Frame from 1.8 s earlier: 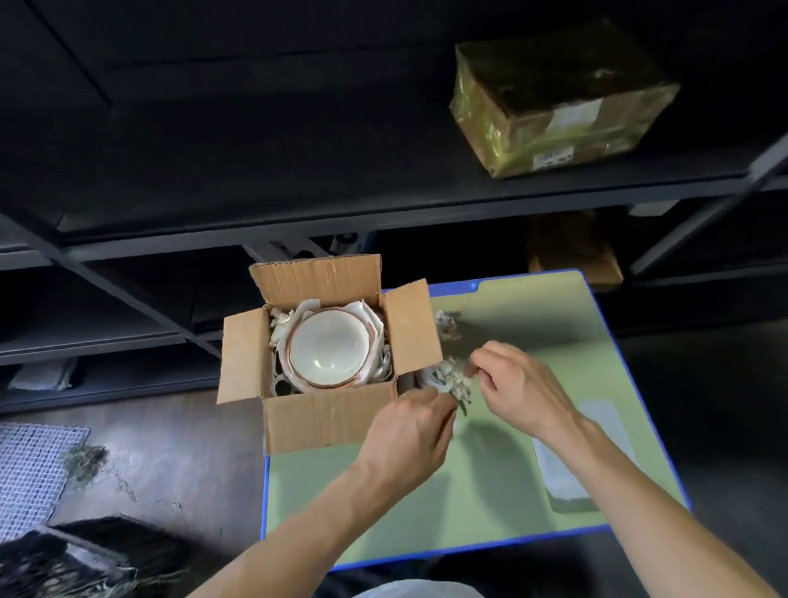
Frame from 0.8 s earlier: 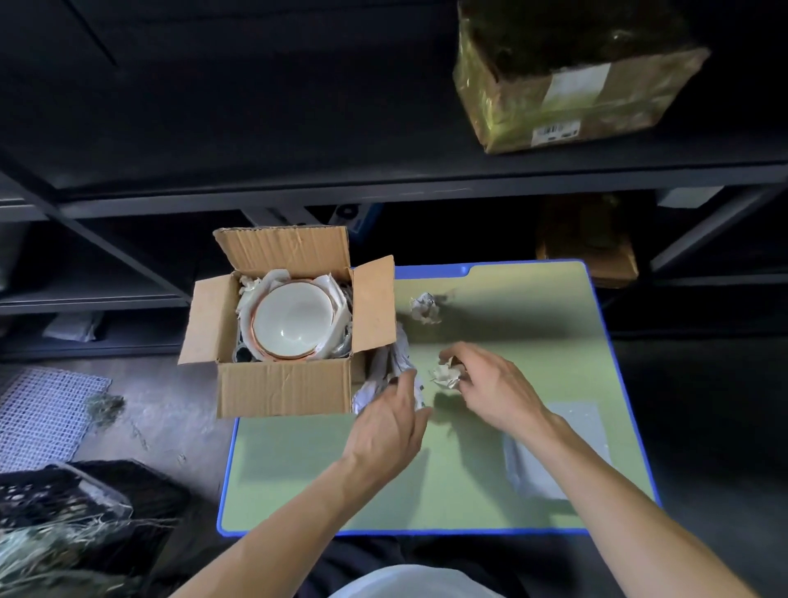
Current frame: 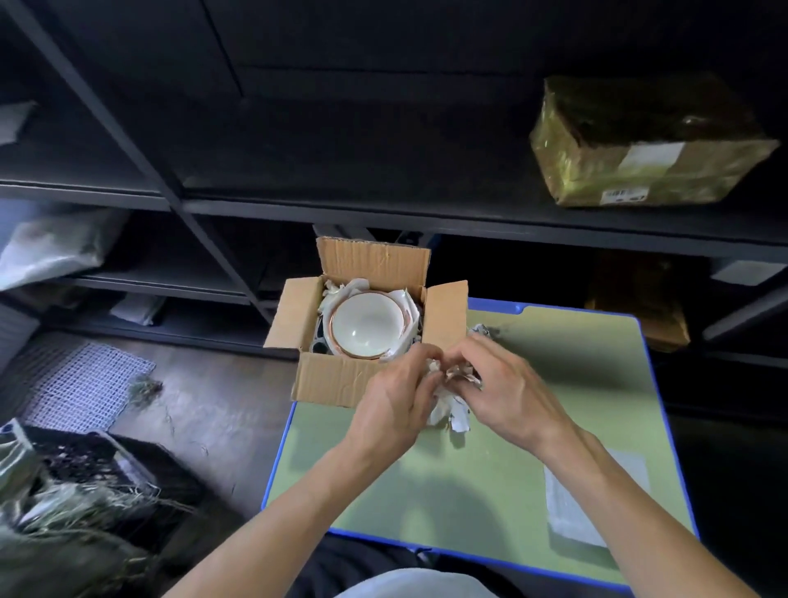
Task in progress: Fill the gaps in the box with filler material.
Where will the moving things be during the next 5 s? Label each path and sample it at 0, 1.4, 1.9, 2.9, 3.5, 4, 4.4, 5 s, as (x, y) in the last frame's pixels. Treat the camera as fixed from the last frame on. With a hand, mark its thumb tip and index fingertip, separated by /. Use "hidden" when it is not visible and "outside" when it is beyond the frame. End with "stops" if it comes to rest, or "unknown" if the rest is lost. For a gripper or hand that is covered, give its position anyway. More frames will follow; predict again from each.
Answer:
crumpled cream paper wad: (448, 374) (322, 309) (306, 331) (317, 340) stops
left hand: (436, 369)/(438, 362) (317, 325)/(327, 284) (298, 314)/(309, 316) (309, 327)/(312, 327) (297, 323)/(326, 316) (304, 313)/(309, 303) (311, 319)/(298, 336) (312, 323)/(314, 321)
right hand: (449, 379)/(445, 368) (330, 318)/(323, 296) (306, 341)/(310, 318) (340, 352)/(330, 346) (324, 333)/(331, 335) (325, 335)/(328, 331) (326, 333)/(324, 332) (318, 333)/(332, 332)

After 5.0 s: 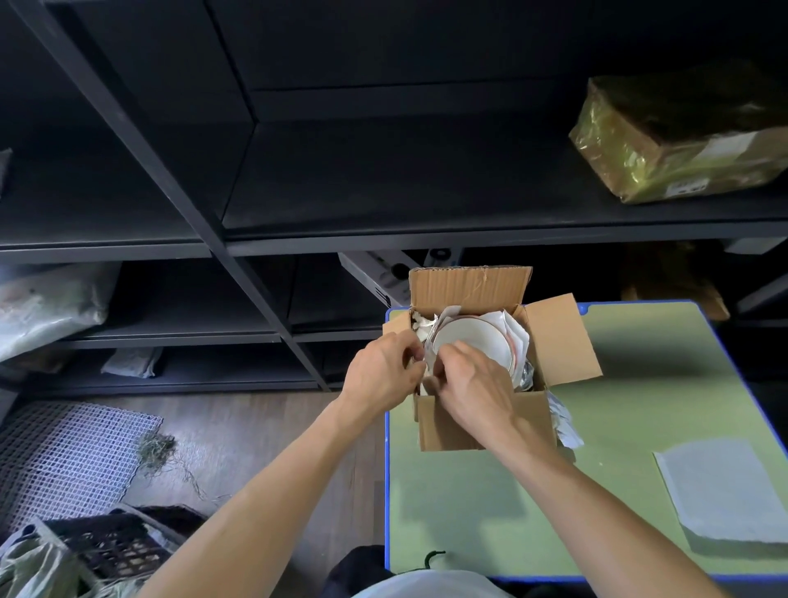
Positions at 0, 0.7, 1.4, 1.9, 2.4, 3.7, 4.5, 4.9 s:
crumpled cream paper wad: hidden hidden hidden (581, 423) (565, 426) (637, 353) (559, 316) (540, 313)
left hand: (418, 361)/(419, 358) (422, 365)/(421, 361) (469, 361)/(464, 369) (608, 451)/(598, 460) (572, 453)/(542, 418) (606, 379)/(595, 384) (508, 327)/(513, 317) (502, 320)/(510, 321)
right hand: (430, 372)/(444, 368) (463, 379)/(459, 387) (518, 390)/(510, 392) (619, 433)/(604, 428) (569, 427)/(557, 412) (606, 359)/(612, 372) (555, 313)/(555, 304) (535, 310)/(538, 306)

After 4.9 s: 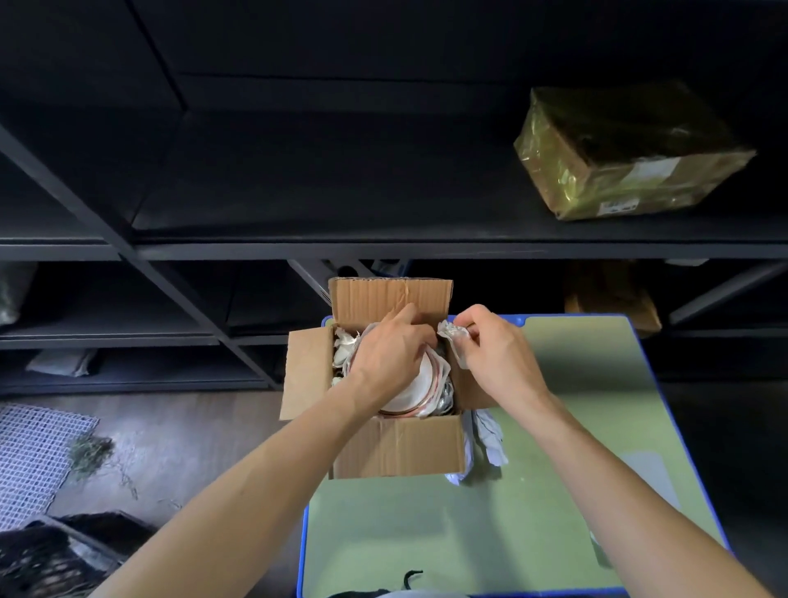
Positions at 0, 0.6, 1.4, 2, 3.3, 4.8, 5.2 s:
crumpled cream paper wad: (454, 338) (436, 335) (438, 335) (442, 340) (434, 342) stops
crumpled cream paper wad: (507, 360) (507, 360) (507, 360) (507, 360) (507, 360) (575, 417) (601, 420)
left hand: (424, 340)/(433, 341) (415, 344)/(420, 343) (420, 340)/(424, 337) (425, 354)/(432, 339) (505, 372)/(507, 369) (586, 426)/(562, 398) (613, 421)/(602, 402)
right hand: (455, 331)/(458, 328) (440, 332)/(439, 326) (472, 375)/(447, 341) (478, 396)/(454, 380) (538, 392)/(517, 377) (589, 411)/(592, 411) (600, 405)/(590, 396)

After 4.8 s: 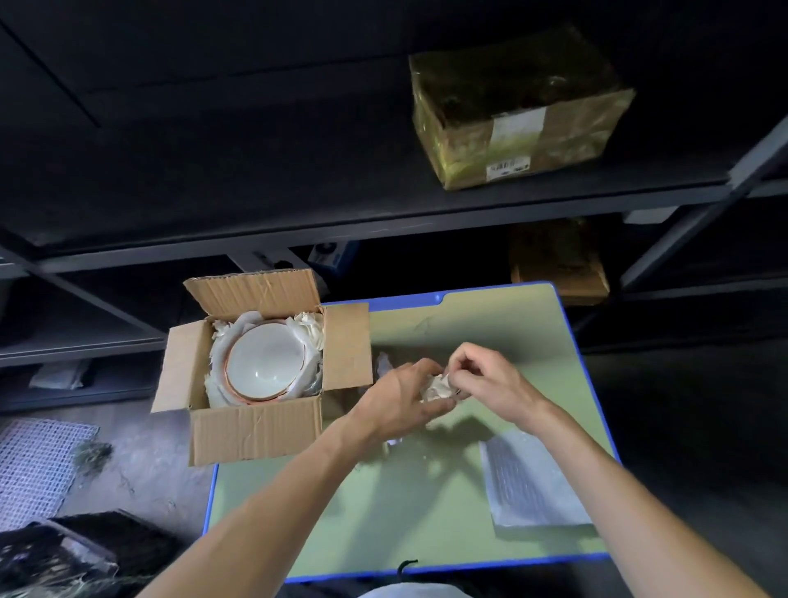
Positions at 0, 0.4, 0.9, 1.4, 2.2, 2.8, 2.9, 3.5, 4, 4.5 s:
crumpled cream paper wad: (440, 388) (441, 390) (391, 370) (304, 344) (292, 384) (298, 381) (300, 382) (303, 386) (308, 379) (309, 380)
left hand: (452, 397)/(440, 371) (455, 389)/(445, 371) (388, 389)/(392, 361) (280, 373)/(281, 348) (276, 380)/(281, 367) (274, 385)/(281, 360) (281, 380)/(285, 366) (285, 381)/(286, 385) (290, 382)/(291, 383) (297, 379)/(286, 386)
right hand: (455, 382)/(455, 382) (442, 374)/(436, 365) (396, 356)/(393, 349) (305, 350)/(305, 340) (299, 379)/(293, 385) (322, 376)/(313, 386) (320, 377)/(316, 386) (314, 405)/(307, 394) (337, 410)/(325, 404) (337, 407)/(328, 406)

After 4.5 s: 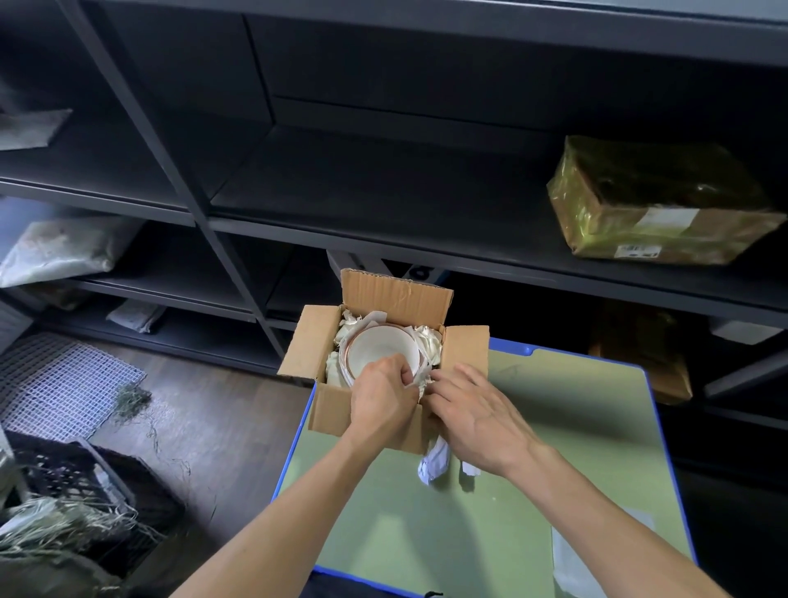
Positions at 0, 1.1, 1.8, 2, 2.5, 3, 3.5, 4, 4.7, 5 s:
twisted white paper strip: (470, 469) (470, 469) (473, 422) (489, 427) (520, 467) (511, 445) (433, 403) (337, 358) (329, 338) (335, 339)
left hand: (413, 383)/(405, 386) (474, 469)/(471, 474) (472, 469)/(473, 446) (451, 485)/(462, 471) (494, 464)/(499, 464) (504, 442)/(490, 443) (431, 412)/(418, 403) (336, 367)/(326, 360) (323, 345)/(316, 353) (325, 352)/(320, 354)
right hand: (448, 420)/(438, 417) (514, 437)/(505, 431) (495, 469)/(487, 453) (505, 467)/(498, 444) (538, 485)/(528, 461) (509, 464)/(516, 445) (450, 398)/(443, 386) (363, 347)/(349, 338) (340, 315)/(332, 315) (347, 319)/(349, 321)

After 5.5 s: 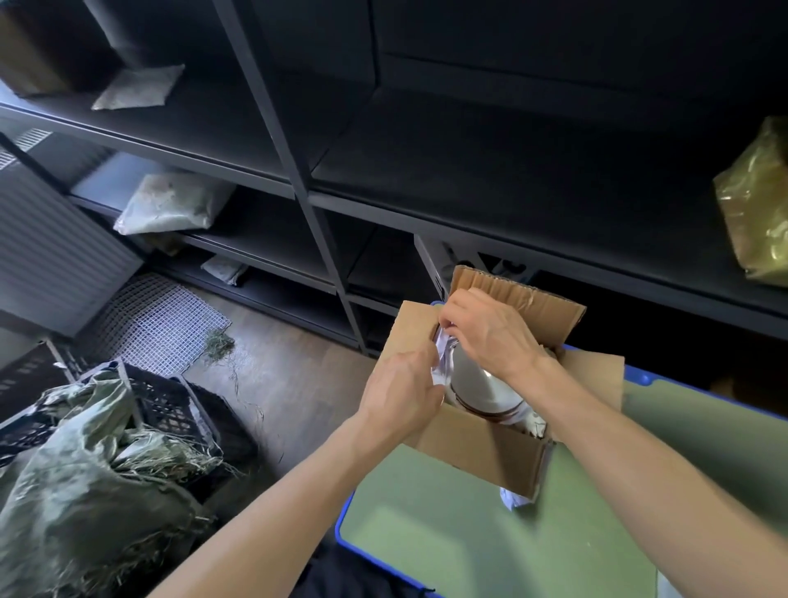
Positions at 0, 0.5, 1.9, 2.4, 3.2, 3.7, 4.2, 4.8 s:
twisted white paper strip: (515, 497) (515, 497) (515, 497) (515, 497) (515, 497) (515, 497) (559, 495) (638, 525)
left hand: (431, 381)/(429, 364) (429, 367)/(433, 355) (437, 388)/(451, 342) (431, 372)/(430, 361) (535, 467)/(521, 466) (547, 547)/(554, 489) (545, 532)/(561, 500) (638, 561)/(610, 541)
right hand: (453, 326)/(452, 327) (487, 349)/(457, 328) (479, 374)/(466, 335) (465, 384)/(461, 357) (557, 457)/(554, 464) (593, 523)/(578, 496) (595, 527)/(559, 479) (674, 516)/(651, 495)

